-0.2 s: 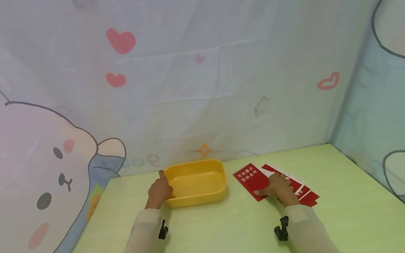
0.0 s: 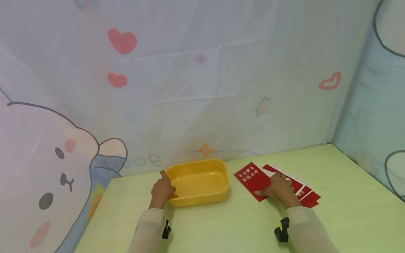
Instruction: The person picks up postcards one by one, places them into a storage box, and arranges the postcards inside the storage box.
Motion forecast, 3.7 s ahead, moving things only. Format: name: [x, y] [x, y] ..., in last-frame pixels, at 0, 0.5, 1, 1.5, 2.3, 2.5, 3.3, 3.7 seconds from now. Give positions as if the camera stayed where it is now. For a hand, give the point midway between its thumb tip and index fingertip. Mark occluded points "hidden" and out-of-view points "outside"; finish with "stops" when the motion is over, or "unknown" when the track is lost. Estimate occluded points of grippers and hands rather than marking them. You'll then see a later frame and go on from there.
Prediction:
red postcard with white characters: [254, 181] [255, 181] [256, 180] [256, 179] [255, 177] [256, 176] [254, 170] [254, 167]
right hand: [267, 180] [266, 181] [266, 180] [265, 177] [268, 173] [268, 170] [267, 165] [268, 162]

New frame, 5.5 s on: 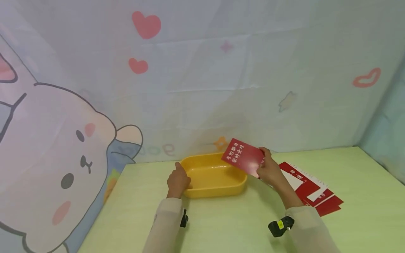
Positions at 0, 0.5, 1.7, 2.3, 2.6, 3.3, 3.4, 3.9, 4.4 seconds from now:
red postcard with white characters: [245, 157] [232, 157] [215, 167] [215, 171] [215, 172] [213, 174] [213, 175] stops
right hand: [261, 155] [246, 153] [228, 158] [228, 160] [227, 161] [226, 164] [226, 165] [227, 168] [228, 169]

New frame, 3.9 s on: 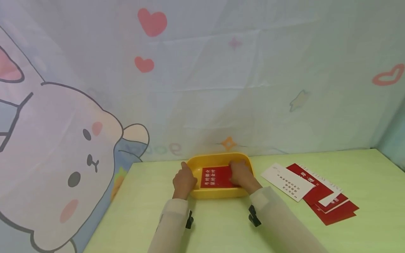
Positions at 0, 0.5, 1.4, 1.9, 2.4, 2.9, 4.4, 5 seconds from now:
right hand: [234, 169] [234, 170] [235, 172] [235, 173] [233, 169] [232, 160] [259, 155] [276, 160]

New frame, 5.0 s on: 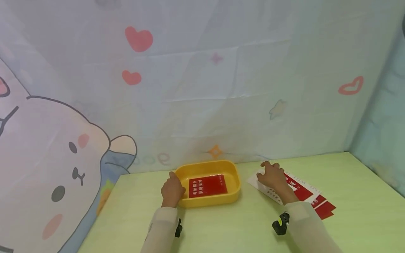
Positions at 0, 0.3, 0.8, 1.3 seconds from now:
right hand: [261, 165] [265, 169] [270, 176] [272, 176]

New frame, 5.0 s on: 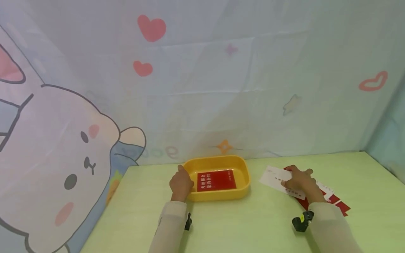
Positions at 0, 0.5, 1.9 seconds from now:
white postcard with red text: [284, 183] hidden [277, 170]

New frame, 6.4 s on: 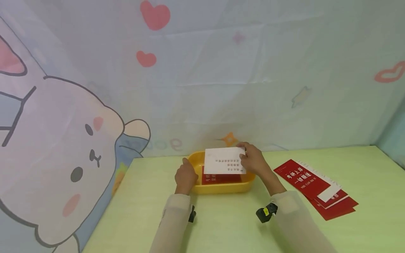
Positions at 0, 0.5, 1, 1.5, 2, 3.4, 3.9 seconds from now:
white postcard with red text: [225, 161] [222, 164] [221, 169] [221, 172] stops
right hand: [242, 148] [238, 150] [235, 155] [235, 160] [236, 162] [236, 167] [236, 167]

